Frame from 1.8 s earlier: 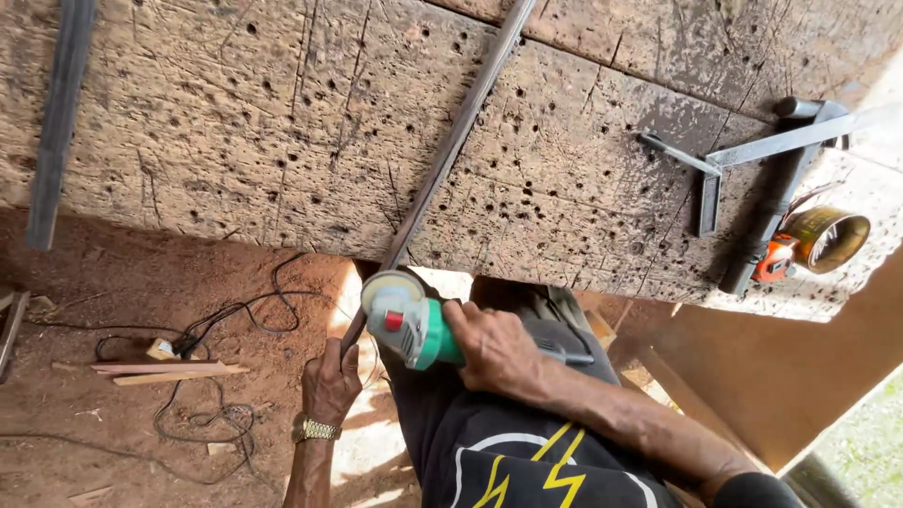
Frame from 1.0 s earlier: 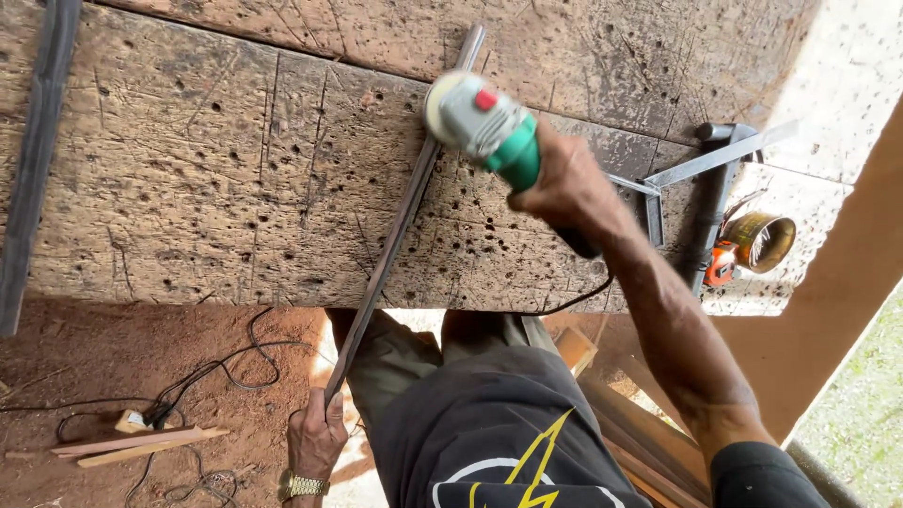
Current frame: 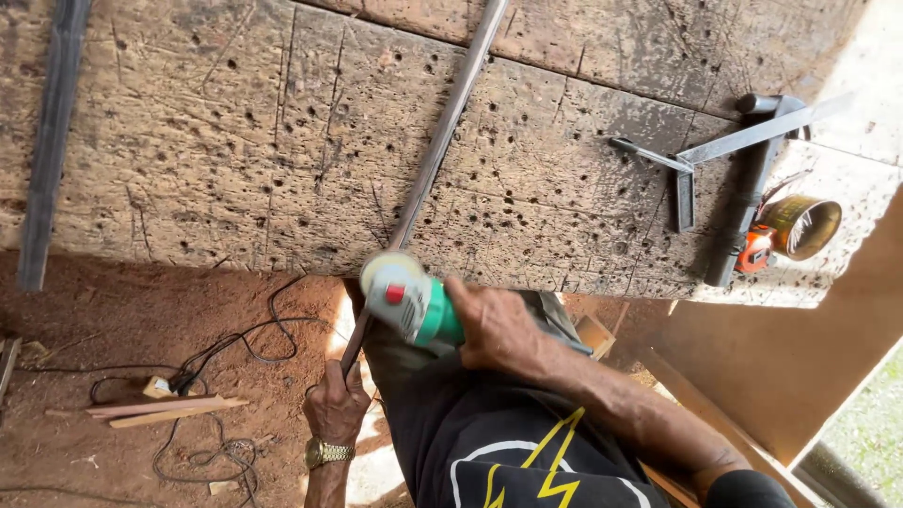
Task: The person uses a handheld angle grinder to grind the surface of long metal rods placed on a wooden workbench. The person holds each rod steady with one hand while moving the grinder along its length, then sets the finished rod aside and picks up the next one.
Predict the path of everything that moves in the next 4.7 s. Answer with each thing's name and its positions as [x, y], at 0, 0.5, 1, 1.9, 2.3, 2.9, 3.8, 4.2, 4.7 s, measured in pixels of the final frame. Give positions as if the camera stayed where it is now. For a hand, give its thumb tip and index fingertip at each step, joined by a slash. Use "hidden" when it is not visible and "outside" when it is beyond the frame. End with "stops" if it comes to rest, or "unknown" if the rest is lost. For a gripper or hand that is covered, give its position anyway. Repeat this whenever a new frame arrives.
green and grey angle grinder: [435, 313] [541, 119] [513, 163] [519, 151] [595, 74] [414, 344] [528, 165] [593, 68] [431, 317]
long grey rod: [429, 169] [426, 179] [427, 179] [425, 188] [432, 186] [424, 175] [428, 185] [425, 191] [430, 161]
right hand: [468, 336]/[458, 292] [548, 177]/[545, 107] [527, 211]/[513, 141] [526, 203]/[524, 131] [570, 127]/[602, 45] [443, 381]/[435, 324] [531, 215]/[532, 147] [576, 130]/[602, 48] [465, 342]/[453, 295]

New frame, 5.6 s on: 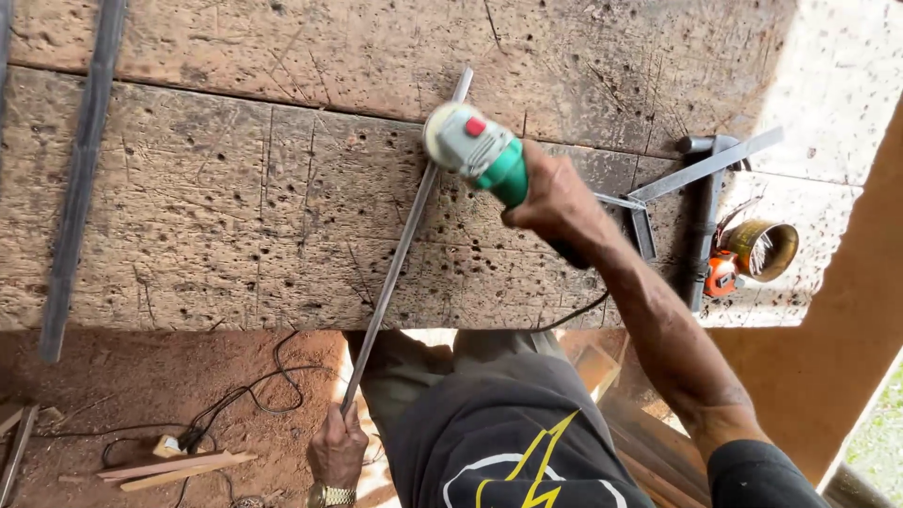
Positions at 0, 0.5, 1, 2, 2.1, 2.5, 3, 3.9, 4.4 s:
green and grey angle grinder: [502, 169] [473, 226] [423, 337] [514, 134] [495, 171] [408, 357] [462, 242] [451, 294] [447, 305]
long grey rod: [406, 240] [411, 225] [411, 215] [403, 227] [399, 227] [404, 208] [394, 235] [406, 223] [413, 222]
right hand: [510, 218]/[504, 156] [492, 267]/[475, 207] [454, 367]/[443, 324] [516, 184]/[520, 122] [504, 217]/[502, 157] [445, 375]/[431, 333] [487, 274]/[479, 234] [470, 324]/[463, 279] [474, 332]/[465, 294]

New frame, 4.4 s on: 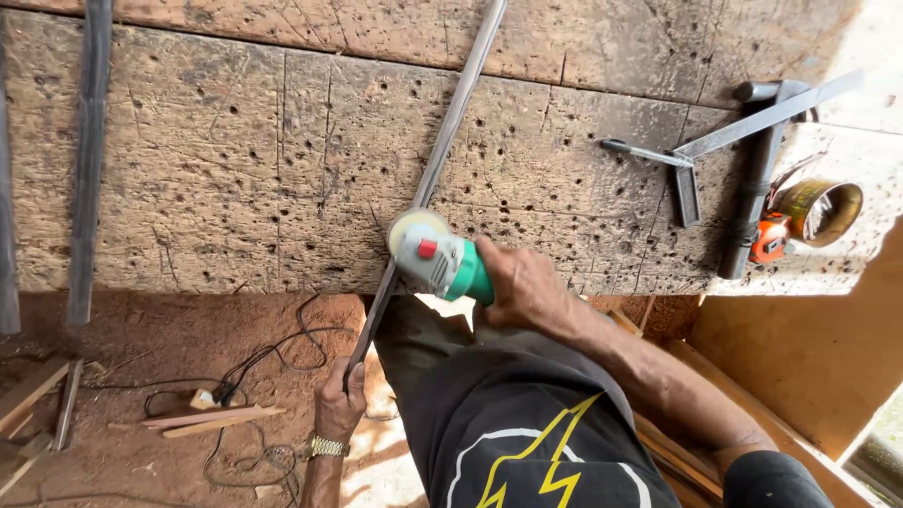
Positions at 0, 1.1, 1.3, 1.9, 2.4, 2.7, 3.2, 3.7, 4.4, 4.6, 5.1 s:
green and grey angle grinder: [466, 271] [442, 327] [441, 325] [528, 140] [461, 316] [443, 327] [528, 144] [485, 284] [478, 247] [510, 180] [579, 148]
long grey rod: [429, 181] [425, 183] [424, 186] [428, 185] [427, 174] [426, 176] [430, 202] [426, 206] [425, 203] [423, 207] [430, 199]
left hand: [362, 366]/[358, 365] [364, 368]/[365, 365] [365, 369]/[364, 367] [363, 367]/[364, 367] [362, 369]/[365, 372] [366, 374]/[367, 376] [364, 373]/[362, 375] [360, 375]/[351, 381] stops
right hand: [494, 300]/[485, 260] [478, 353]/[461, 301] [471, 354]/[461, 306] [531, 189]/[527, 120] [494, 340]/[481, 294] [473, 358]/[464, 311] [529, 199]/[530, 131] [502, 316]/[491, 264] [497, 280]/[494, 237] [518, 226]/[513, 165] [551, 193]/[569, 128]

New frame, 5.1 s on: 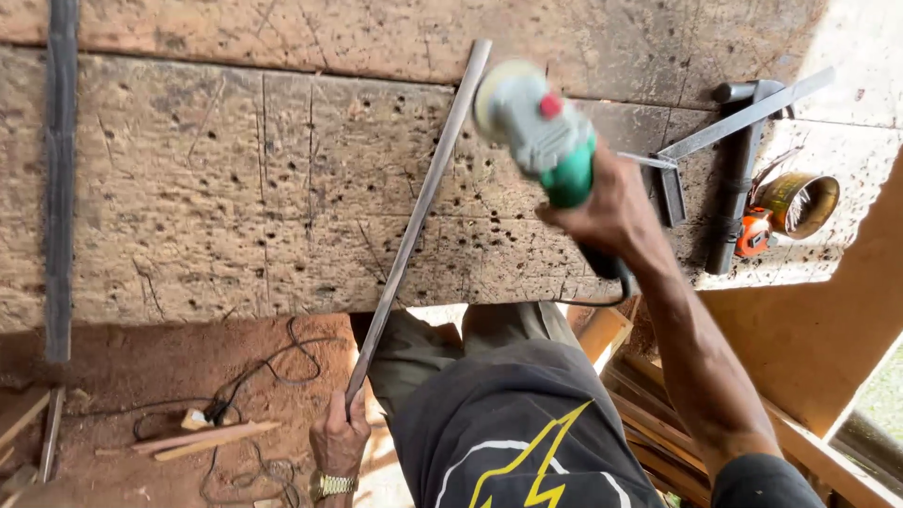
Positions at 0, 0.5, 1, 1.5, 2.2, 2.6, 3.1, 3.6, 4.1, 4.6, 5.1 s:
green and grey angle grinder: [566, 165] [433, 359] [496, 238] [540, 177] [480, 275] [557, 117] [449, 345] [505, 221] [597, 287] [635, 330] [713, 387]
long grey rod: [419, 217] [421, 208] [425, 220] [427, 217] [423, 215] [427, 209] [423, 208] [419, 208] [309, 130] [334, 127] [78, 159]
left hand: [359, 395]/[349, 408] [365, 394]/[354, 406] [363, 394]/[353, 408] [362, 393]/[351, 406] [367, 394]/[361, 395] [364, 392]/[354, 397] [358, 386]/[347, 400] [359, 379]/[353, 393] [371, 266]/[383, 294] [341, 172]/[356, 139] [263, 187]/[228, 180]
right hand: [542, 212]/[554, 147] [465, 388]/[454, 339] [508, 272]/[503, 226] [525, 219]/[540, 154] [499, 305]/[494, 261] [539, 168]/[563, 108] [476, 369]/[469, 324] [507, 275]/[511, 222] [570, 332]/[597, 258] [605, 367]/[635, 316] [666, 411]/[700, 362]

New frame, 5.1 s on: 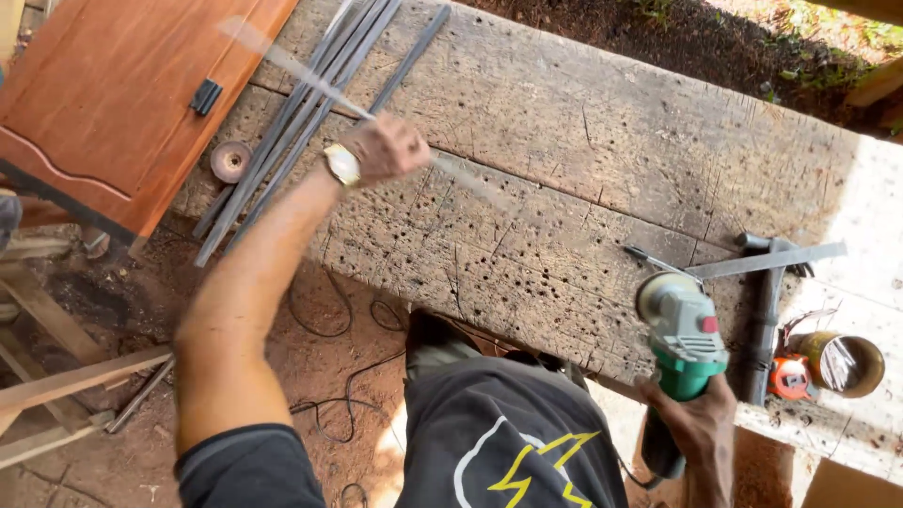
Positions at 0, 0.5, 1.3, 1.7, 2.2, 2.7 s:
green and grey angle grinder: [684, 373] [623, 325] [507, 271] [475, 275] [460, 290] [497, 224]
long grey rod: [367, 116] [456, 201] [461, 199] [466, 199] [471, 225] [463, 254]
left hand: [423, 154]/[411, 146] [452, 261]/[451, 235] [416, 308]/[406, 303] [417, 306]/[424, 308] [407, 342]/[399, 356] [406, 346]/[398, 358]
right hand: [642, 381]/[678, 358] [590, 348]/[619, 317] [499, 297]/[503, 253] [478, 296]/[481, 264] [471, 310]/[472, 279] [505, 247]/[502, 213]

